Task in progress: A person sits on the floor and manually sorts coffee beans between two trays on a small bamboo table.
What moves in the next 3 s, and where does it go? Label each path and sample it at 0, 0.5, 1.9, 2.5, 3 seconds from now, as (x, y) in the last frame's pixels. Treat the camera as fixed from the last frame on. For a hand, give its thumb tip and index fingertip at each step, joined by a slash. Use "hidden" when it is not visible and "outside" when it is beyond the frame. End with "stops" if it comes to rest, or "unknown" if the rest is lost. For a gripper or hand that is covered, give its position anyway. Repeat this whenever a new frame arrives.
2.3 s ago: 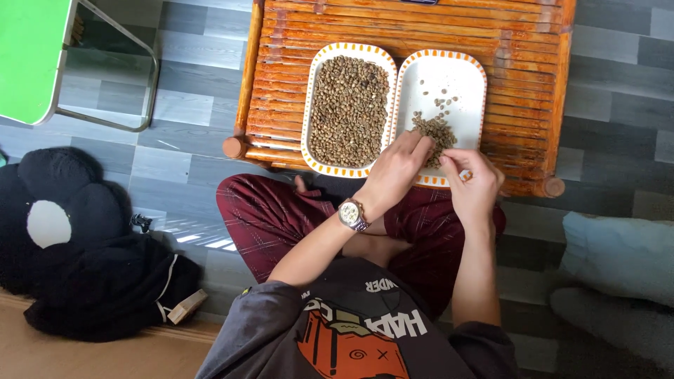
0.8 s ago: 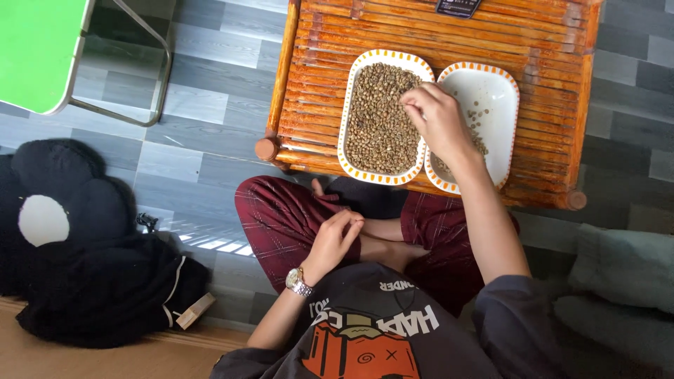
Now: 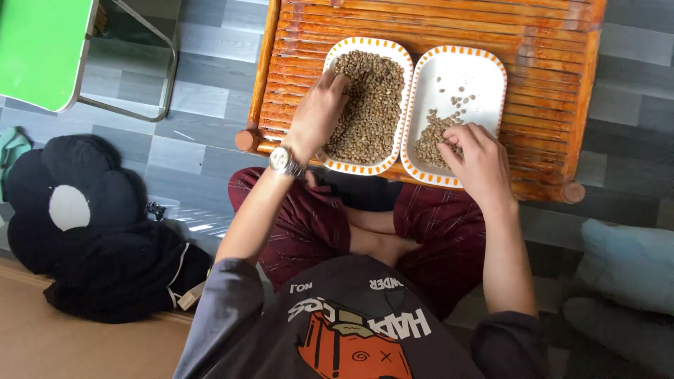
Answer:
left hand: (342, 96)/(344, 86) (341, 86)/(357, 78) (438, 139)/(435, 143) (340, 181)/(341, 175) (277, 195)/(277, 192)
right hand: (442, 142)/(447, 138) (449, 155)/(453, 148) (446, 148)/(451, 144) (395, 118)/(390, 102) (389, 101)/(383, 94)

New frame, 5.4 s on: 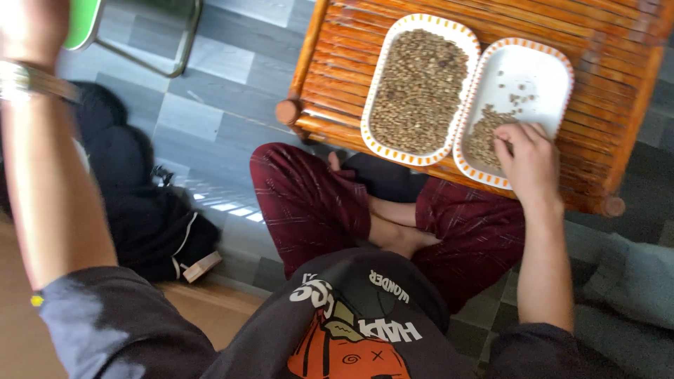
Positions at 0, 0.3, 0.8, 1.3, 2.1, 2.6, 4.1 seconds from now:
left hand: outside/(139, 1) (339, 47)/(340, 39) (366, 55)/(374, 49) (369, 59)/(387, 50) (479, 127)/(475, 130) (359, 179)/(360, 173) (334, 202)/(333, 195)
right hand: (500, 141)/(499, 134) (495, 140)/(495, 131) (495, 142)/(496, 133) (499, 137)/(499, 130) (494, 135)/(502, 136) (428, 88)/(428, 76) (419, 73)/(414, 72)

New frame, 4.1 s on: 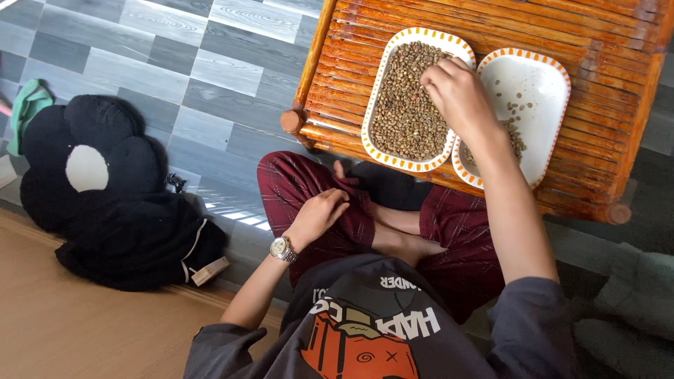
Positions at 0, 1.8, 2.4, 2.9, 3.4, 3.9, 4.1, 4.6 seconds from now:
right hand: (429, 81)/(424, 81) (503, 150)/(508, 148) (499, 151)/(503, 141) (486, 128)/(492, 122) (433, 83)/(433, 75) (429, 77)/(423, 72) (435, 79)/(433, 76) (487, 116)/(490, 113)

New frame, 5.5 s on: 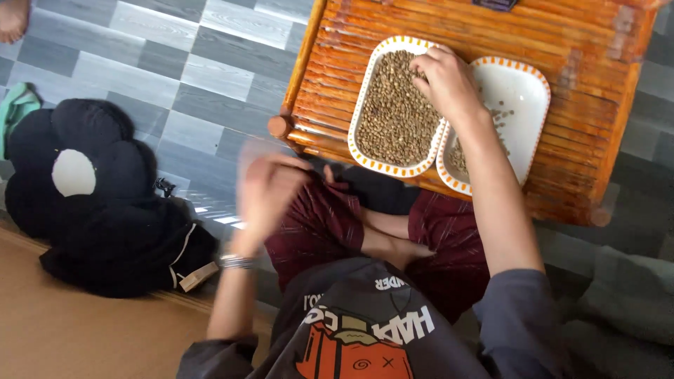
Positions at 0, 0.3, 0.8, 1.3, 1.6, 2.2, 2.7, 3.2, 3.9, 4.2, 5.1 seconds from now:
left hand: (294, 175)/(287, 166) (93, 184)/(82, 178) (333, 117)/(334, 108) (363, 73)/(376, 64) (365, 70)/(381, 57) (398, 130)/(400, 127) (409, 165)/(410, 162) (339, 170)/(333, 168) (292, 192)/(287, 187) (290, 194)/(285, 188) (283, 196)/(254, 176)
right hand: (417, 77)/(413, 67) (415, 74)/(411, 68) (417, 74)/(413, 72) (450, 115)/(450, 114) (490, 146)/(491, 139) (450, 148)/(451, 147) (415, 160)/(413, 160) (436, 109)/(441, 99) (377, 87)/(382, 85) (383, 84)/(385, 80) (489, 156)/(493, 152)

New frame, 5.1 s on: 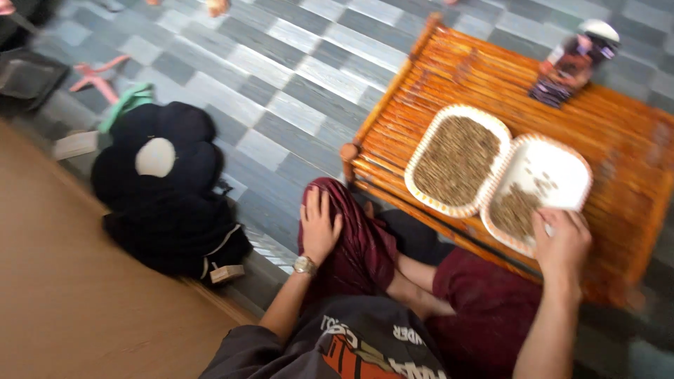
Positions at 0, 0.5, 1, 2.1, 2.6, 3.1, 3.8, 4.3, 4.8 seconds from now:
left hand: (340, 216)/(324, 192) (347, 213)/(332, 188) (415, 89)/(400, 75) (428, 79)/(406, 60) (419, 89)/(403, 69) (409, 97)/(387, 74) (419, 131)/(415, 125) (463, 149)/(463, 143) (461, 155)/(463, 154)

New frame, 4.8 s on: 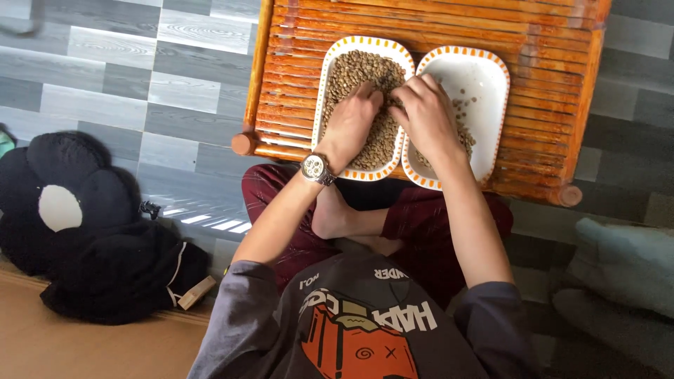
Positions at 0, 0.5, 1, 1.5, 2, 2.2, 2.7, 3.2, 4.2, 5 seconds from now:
white orange-rimmed tray full of coffee beans: (362, 108) (362, 108) (362, 108) (362, 108) (362, 108) (362, 108) (362, 108) (362, 108) (368, 107) (212, 99)
white orange-rimmed tray with a small pile of beans: (456, 118) (456, 118) (456, 118) (456, 118) (456, 118) (456, 118) (456, 118) (456, 118) (468, 113) (392, 48)
left hand: (374, 107)/(375, 105) (367, 121)/(362, 117) (405, 127)/(404, 125) (450, 127)/(451, 130) (360, 107)/(362, 100) (351, 96)/(355, 91) (354, 103)/(360, 98) (403, 125)/(400, 121) (330, 125)/(328, 137) (182, 135)/(204, 139)
right hand: (394, 108)/(395, 96) (390, 107)/(391, 102) (450, 133)/(454, 129) (454, 141)/(455, 140) (413, 123)/(418, 113) (391, 112)/(393, 104) (388, 106)/(390, 102) (428, 125)/(437, 121) (501, 154)/(498, 142) (443, 93)/(431, 68)

